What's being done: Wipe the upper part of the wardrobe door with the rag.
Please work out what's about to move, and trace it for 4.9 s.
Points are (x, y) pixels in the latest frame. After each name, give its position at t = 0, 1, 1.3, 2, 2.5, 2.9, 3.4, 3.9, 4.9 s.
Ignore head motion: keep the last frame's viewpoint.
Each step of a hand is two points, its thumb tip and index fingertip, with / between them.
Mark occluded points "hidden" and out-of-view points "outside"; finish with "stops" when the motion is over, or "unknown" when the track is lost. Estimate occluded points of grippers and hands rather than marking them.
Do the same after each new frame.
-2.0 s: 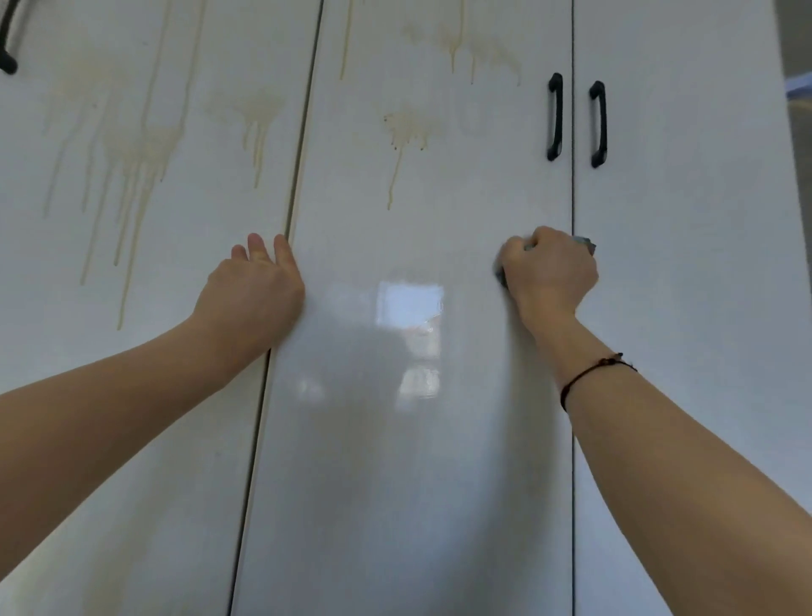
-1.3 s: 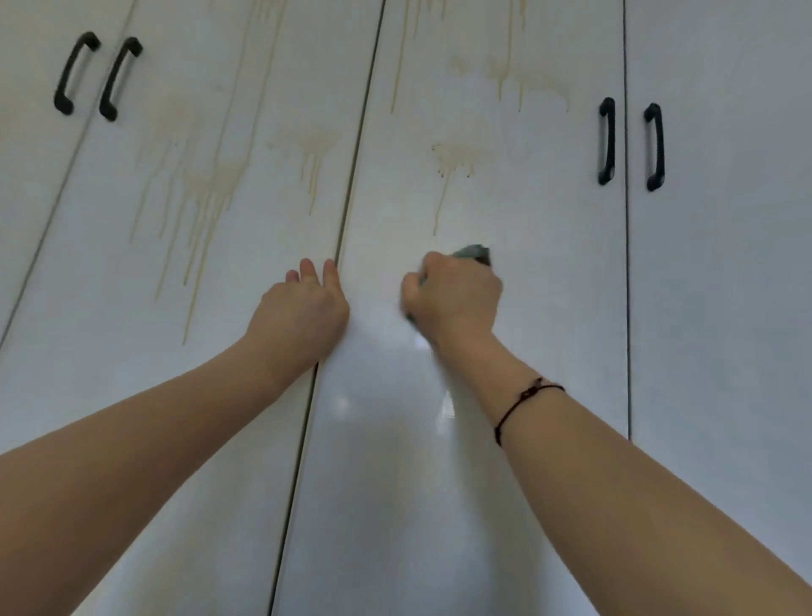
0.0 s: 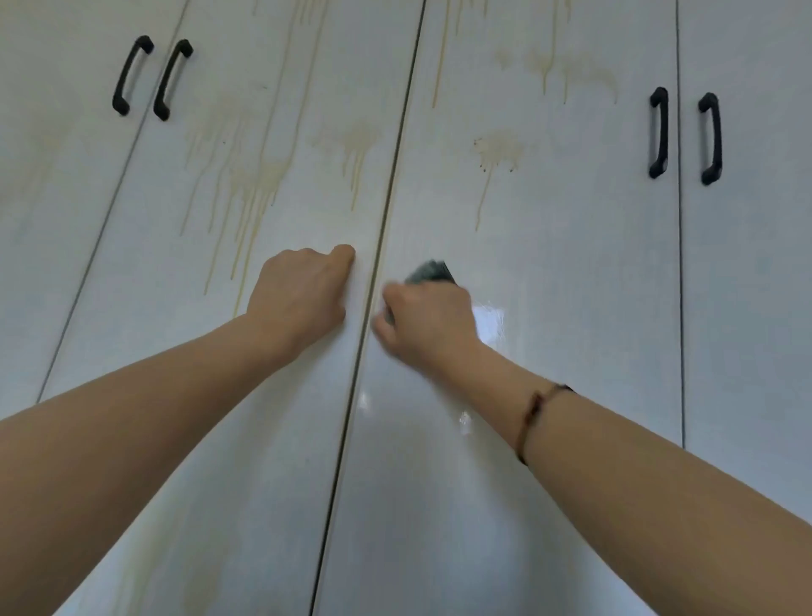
blue-gray rag: (428, 278) (413, 171) (387, 261) (449, 271) (461, 333) (410, 232) (416, 193) (642, 205) (701, 210)
left hand: (320, 282)/(329, 271) (334, 261)/(345, 235) (313, 236)/(347, 209) (377, 169)/(376, 146) (341, 171)/(370, 142) (375, 151)/(385, 150) (368, 163)/(385, 135) (400, 152)/(392, 136) (380, 147)/(382, 146)
right hand: (392, 313)/(410, 320) (378, 187)/(390, 195) (363, 293)/(369, 294) (429, 268)/(438, 281) (447, 351)/(448, 334) (389, 227)/(393, 240) (398, 186)/(394, 197) (622, 202)/(625, 212) (665, 215)/(676, 200)

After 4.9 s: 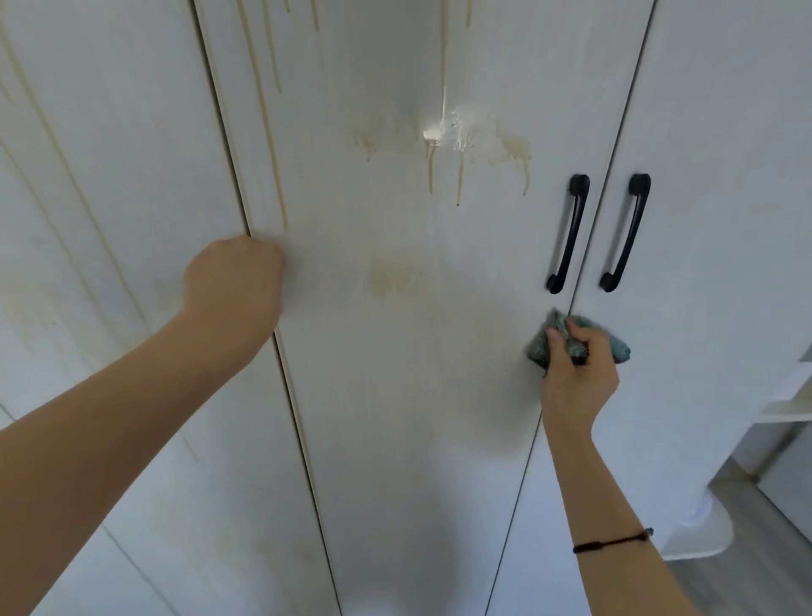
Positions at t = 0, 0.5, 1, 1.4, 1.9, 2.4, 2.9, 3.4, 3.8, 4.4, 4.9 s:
blue-gray rag: (577, 343) (583, 325) (596, 300) (603, 285) (625, 240) (617, 147) (503, 337) (447, 352) (431, 314) (391, 334) (365, 316)
left hand: (244, 296)/(244, 279) (245, 299)/(248, 278) (245, 298)/(248, 278) (236, 287)/(250, 271) (240, 290)/(253, 277) (247, 286)/(255, 272) (234, 291)/(247, 271) (235, 291)/(253, 274) (234, 296)/(251, 279) (247, 301)/(250, 291) (279, 303)/(246, 304)
right hand: (552, 327)/(561, 326) (563, 324)/(566, 303) (568, 292)/(577, 265) (573, 281)/(580, 252) (588, 236)/(583, 222) (576, 148)/(568, 135) (463, 344)/(488, 343) (413, 360)/(427, 357) (403, 325)/(413, 334) (372, 342)/(375, 343) (343, 323)/(350, 323)

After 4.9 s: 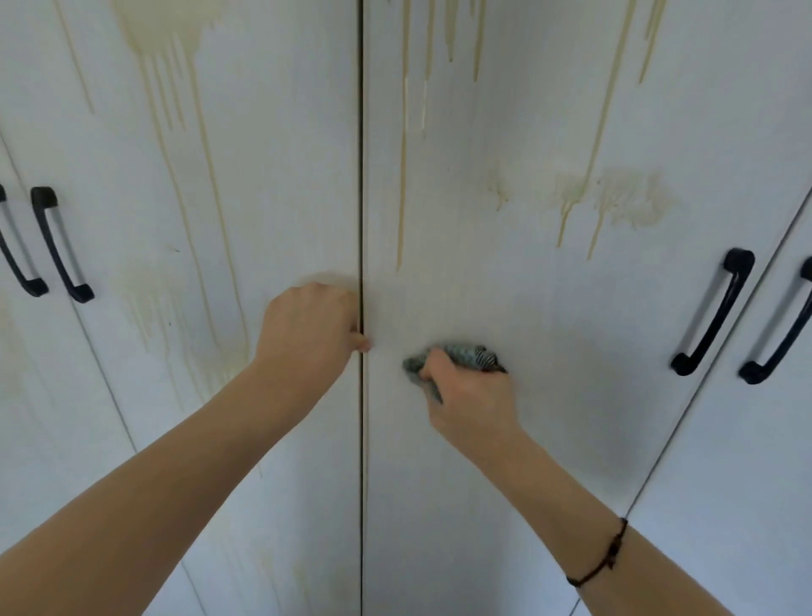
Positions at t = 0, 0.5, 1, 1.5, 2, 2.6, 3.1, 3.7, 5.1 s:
blue-gray rag: (454, 361) (407, 324) (401, 291) (386, 276) (403, 260) (554, 175) (463, 215) (691, 179) (624, 333)
left hand: (371, 334)/(341, 332) (333, 301)/(321, 302) (292, 199)/(341, 144) (283, 168)/(331, 140) (298, 108)/(343, 54) (329, 121)/(341, 55) (334, 111)/(338, 52) (325, 127)/(332, 53) (333, 136)/(334, 50)
right hand: (430, 364)/(438, 365) (370, 329)/(385, 319) (368, 303)/(380, 298) (353, 269)/(365, 280) (364, 267)/(378, 272) (512, 161)/(524, 180) (417, 213)/(435, 220) (629, 162)/(637, 185) (623, 361)/(610, 358)

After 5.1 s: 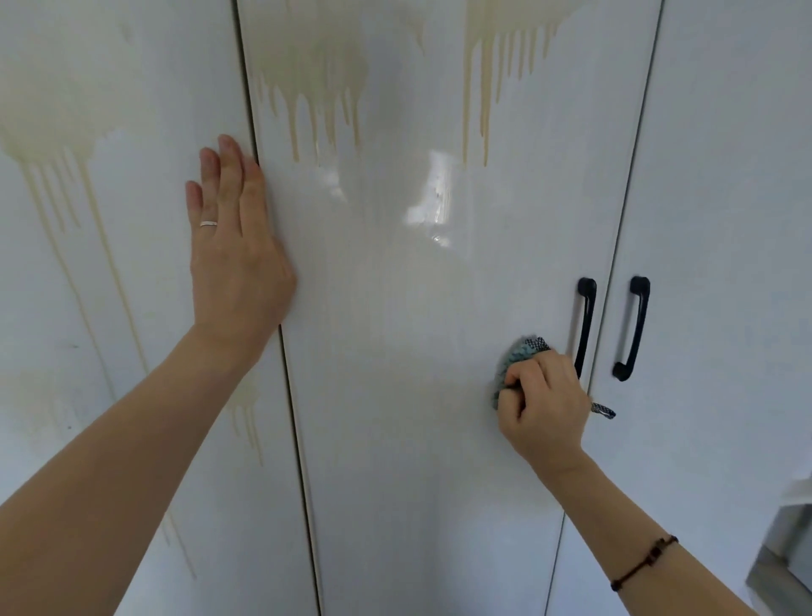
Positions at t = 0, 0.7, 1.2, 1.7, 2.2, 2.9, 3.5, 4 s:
blue-gray rag: (523, 358) (520, 289) (544, 207) (582, 150) (578, 183) (407, 298) (273, 184) outside
left hand: (239, 225)/(231, 156) (241, 236)/(231, 161) (246, 236)/(234, 164) (246, 234)/(233, 162) (245, 236)/(233, 164) (237, 224)/(244, 169) outside outside
right hand: (526, 383)/(517, 381) (498, 293)/(506, 316) (525, 203)/(543, 223) (578, 121)/(582, 141) (566, 157)/(583, 181) (369, 317)/(391, 329) (241, 191)/(255, 214) outside

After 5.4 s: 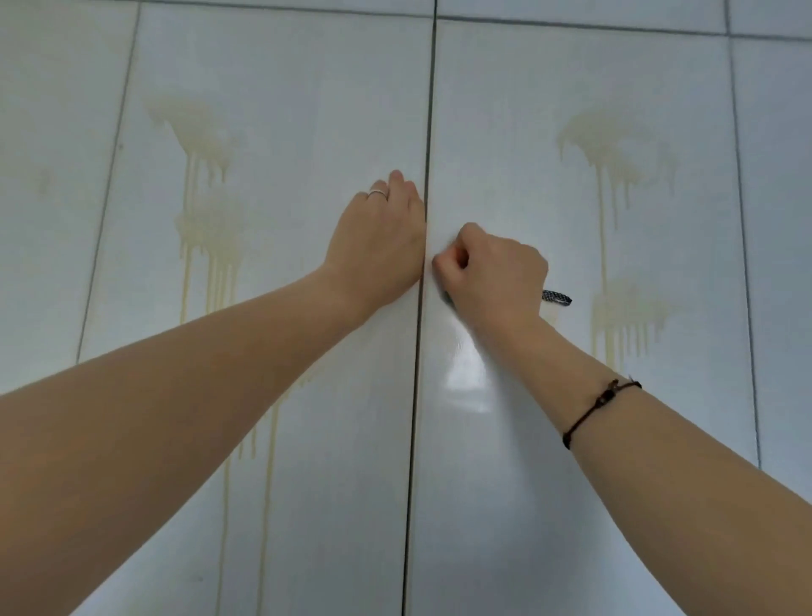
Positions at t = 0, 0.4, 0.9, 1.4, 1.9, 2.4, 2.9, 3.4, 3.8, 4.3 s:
blue-gray rag: (464, 264) (460, 347) (578, 389) (505, 405) (500, 350) (649, 311) (689, 222) (619, 315) (629, 115) (643, 219)
left hand: (398, 233)/(391, 208) (401, 224)/(398, 176) (414, 228)/(404, 177) (411, 229)/(401, 183) (410, 228)/(400, 182) (413, 237)/(405, 195) (419, 231)/(432, 236) (437, 192)/(436, 154) (420, 192)/(423, 175) (425, 195)/(426, 168)
right hand: (460, 249)/(473, 262) (454, 339)/(468, 353) (570, 370)/(587, 397) (494, 403)/(509, 416) (475, 342)/(491, 353) (630, 312)/(643, 330) (686, 205)/(696, 225) (614, 305)/(631, 315) (624, 97)/(627, 116) (631, 209)/(653, 221)

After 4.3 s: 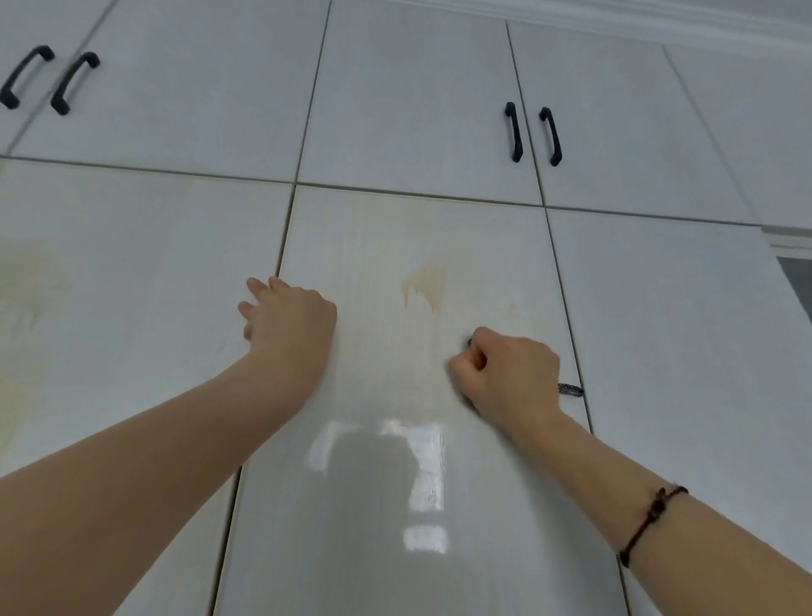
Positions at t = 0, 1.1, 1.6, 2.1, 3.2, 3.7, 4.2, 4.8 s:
blue-gray rag: (480, 363) (440, 213) (456, 184) (449, 199) (444, 204) (344, 183) (286, 190) (288, 199)
left hand: (267, 339)/(274, 311) (273, 333)/(278, 297) (270, 330)/(279, 297) (264, 321)/(277, 295) (260, 327)/(279, 335) (264, 321)/(268, 290) (263, 318)/(267, 286) (264, 321)/(271, 298)
right hand: (468, 353)/(488, 366) (447, 237)/(446, 210) (443, 210)/(455, 179) (444, 225)/(447, 198) (429, 233)/(439, 200) (334, 212)/(337, 186) (276, 233)/(279, 193) (282, 233)/(283, 199)

